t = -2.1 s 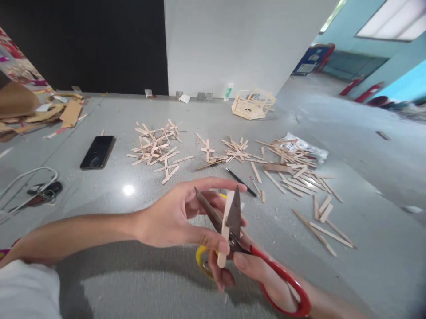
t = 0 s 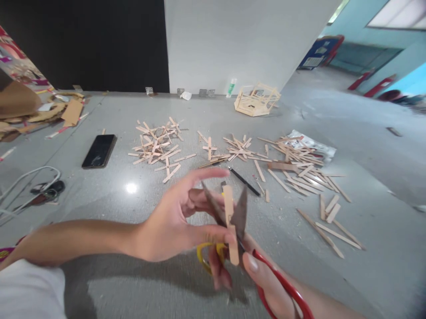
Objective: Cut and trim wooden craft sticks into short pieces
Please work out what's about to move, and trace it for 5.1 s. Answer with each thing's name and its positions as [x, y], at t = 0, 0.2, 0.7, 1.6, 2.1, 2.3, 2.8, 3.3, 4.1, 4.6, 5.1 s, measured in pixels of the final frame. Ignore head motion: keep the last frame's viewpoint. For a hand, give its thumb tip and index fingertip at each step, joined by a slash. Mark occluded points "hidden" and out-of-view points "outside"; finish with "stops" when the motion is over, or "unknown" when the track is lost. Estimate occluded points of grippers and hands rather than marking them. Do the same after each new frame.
scissors with red and yellow handles: [241, 245] [244, 239] [243, 232] [239, 237] [244, 232] [244, 225] [236, 221] [235, 220] [246, 209] [246, 211] [246, 206]
wooden craft stick with pen marks: [230, 224] [238, 209] [225, 193] [212, 176] [216, 174] [215, 163] [209, 163] [206, 164] [211, 173] [209, 173] [205, 173]
left hand: [244, 254]/[226, 182] [248, 239]/[219, 243] [220, 218]/[199, 240] [203, 201]/[183, 227] [199, 184]/[179, 219] [200, 173]/[181, 208] [193, 182]/[199, 175] [184, 180]/[187, 190] [210, 188]/[191, 219] [209, 188]/[187, 220] [206, 185]/[186, 217]
right hand: [243, 258]/[218, 277] [236, 247]/[213, 253] [237, 239]/[226, 244] [222, 251]/[237, 261] [216, 234]/[242, 256] [221, 225]/[246, 251] [215, 219]/[240, 242] [215, 222]/[238, 240] [237, 205]/[256, 221] [251, 208]/[256, 224] [254, 207]/[257, 221]

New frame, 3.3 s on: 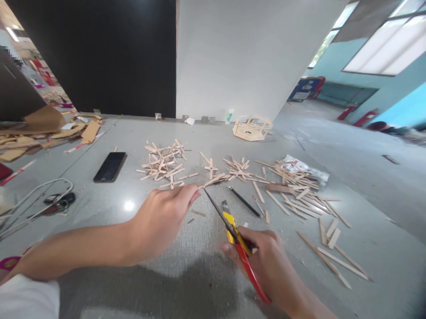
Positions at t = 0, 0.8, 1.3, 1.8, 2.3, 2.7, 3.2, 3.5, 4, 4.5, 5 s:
scissors with red and yellow handles: [236, 238] [247, 228] [246, 229] [246, 224] [237, 220] [240, 219] [239, 234] [239, 229] [248, 228] [244, 244] [241, 251]
wooden craft stick with pen marks: [210, 183] [215, 190] [213, 190] [210, 190] [210, 188] [213, 191] [222, 194] [220, 190] [226, 203] [214, 198] [227, 201]
left hand: [191, 195]/[192, 205] [214, 202]/[197, 230] [213, 202]/[194, 231] [210, 200]/[193, 228] [204, 198]/[193, 226] [206, 203]/[195, 230] [215, 206]/[201, 234] [226, 204]/[211, 230] [237, 223]/[223, 240] [230, 217]/[219, 237] [230, 223]/[214, 238]
right hand: [218, 239]/[240, 260] [238, 223]/[256, 240] [251, 226]/[256, 243] [254, 225]/[257, 240] [220, 220]/[240, 224] [231, 216]/[246, 221] [223, 234]/[239, 238] [223, 227]/[240, 235] [228, 223]/[237, 236] [238, 255]/[228, 258] [235, 265]/[224, 252]

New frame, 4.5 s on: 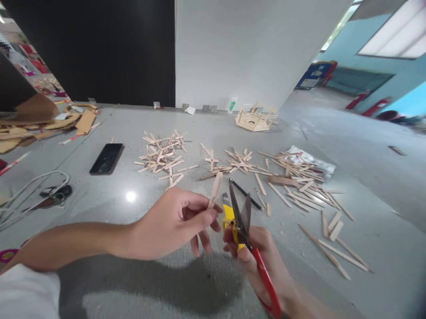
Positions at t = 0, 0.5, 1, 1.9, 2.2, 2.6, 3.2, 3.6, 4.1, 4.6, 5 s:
scissors with red and yellow handles: [245, 239] [241, 246] [238, 249] [237, 265] stops
wooden craft stick with pen marks: [214, 192] [228, 195] [234, 222] [227, 238] [227, 239] [226, 242] [224, 240] [224, 244] [225, 248] [227, 246] [227, 243]
left hand: [231, 213]/[219, 233] [231, 219]/[213, 235] [229, 240]/[215, 262] [239, 270]/[237, 217] [237, 264]/[233, 214] [234, 260]/[240, 217] [236, 260]/[246, 214] [234, 257]/[248, 217] [231, 260]/[249, 211] [237, 265]/[236, 219] [238, 259]/[229, 220]
right hand: [238, 252]/[228, 252] [235, 261]/[223, 245] [235, 265]/[220, 250] [240, 283]/[210, 276] [236, 287]/[216, 278] [237, 287]/[215, 285] [244, 276]/[217, 301] [240, 281]/[221, 299] [253, 288]/[222, 300] [239, 275]/[221, 306] [234, 269]/[219, 300]

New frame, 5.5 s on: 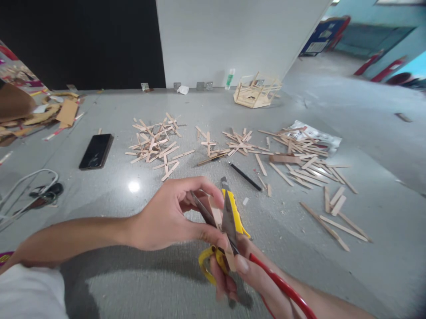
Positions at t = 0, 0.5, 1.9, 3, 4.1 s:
scissors with red and yellow handles: [234, 250] [234, 249] [236, 239] [235, 234] [234, 230]
wooden craft stick with pen marks: [222, 232] [222, 231] [230, 213] [228, 213] [223, 193]
left hand: [234, 250]/[213, 212] [238, 250]/[218, 209] [247, 251]/[225, 266] [246, 249]/[218, 264] [219, 213]/[206, 239]
right hand: [234, 256]/[222, 292] [229, 253]/[222, 292] [235, 250]/[215, 252] [231, 236]/[229, 269] [235, 235]/[208, 249]

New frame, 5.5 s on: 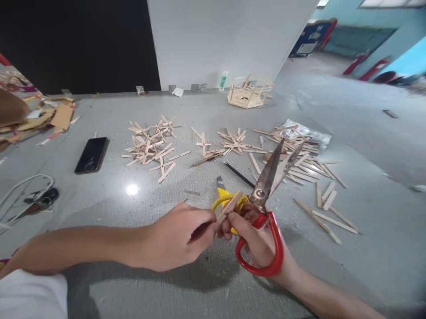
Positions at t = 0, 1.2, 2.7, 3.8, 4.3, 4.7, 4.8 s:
scissors with red and yellow handles: [257, 204] [230, 229] [232, 235] [229, 230] stops
wooden craft stick with pen marks: [227, 211] [218, 191] [223, 204] [220, 210] stops
left hand: [216, 228]/[206, 244] [219, 217]/[205, 237] [221, 230]/[204, 255] [222, 229]/[220, 259] [236, 239]/[225, 265] [236, 236]/[225, 266] [235, 235]/[225, 266]
right hand: [223, 207]/[228, 230] [216, 239]/[216, 250] [228, 251]/[201, 251] [223, 232]/[223, 264] [224, 230]/[217, 267] stops

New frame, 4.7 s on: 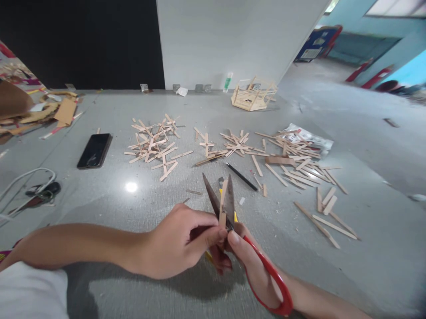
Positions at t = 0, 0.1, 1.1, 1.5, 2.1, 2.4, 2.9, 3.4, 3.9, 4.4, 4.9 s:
scissors with red and yellow handles: [231, 229] [231, 229] [226, 221] [220, 221] [208, 221] [208, 221] [208, 221] [208, 221] [208, 221] [208, 221] [204, 211]
wooden craft stick with pen marks: [223, 210] [222, 210] [211, 178] [235, 201] [226, 205] [219, 203] [221, 200] [220, 204] [211, 209] [209, 174] [202, 160]
left hand: [240, 236]/[227, 266] [239, 235]/[228, 266] [214, 200]/[209, 221] [207, 200]/[224, 196] [209, 207]/[215, 208] [207, 210]/[212, 214] [208, 203]/[215, 206] [213, 211]/[218, 208] [229, 219]/[202, 235] [212, 183]/[202, 203] [201, 168]/[198, 186]
right hand: [225, 230]/[219, 266] [224, 231]/[219, 269] [210, 221]/[220, 226] unknown

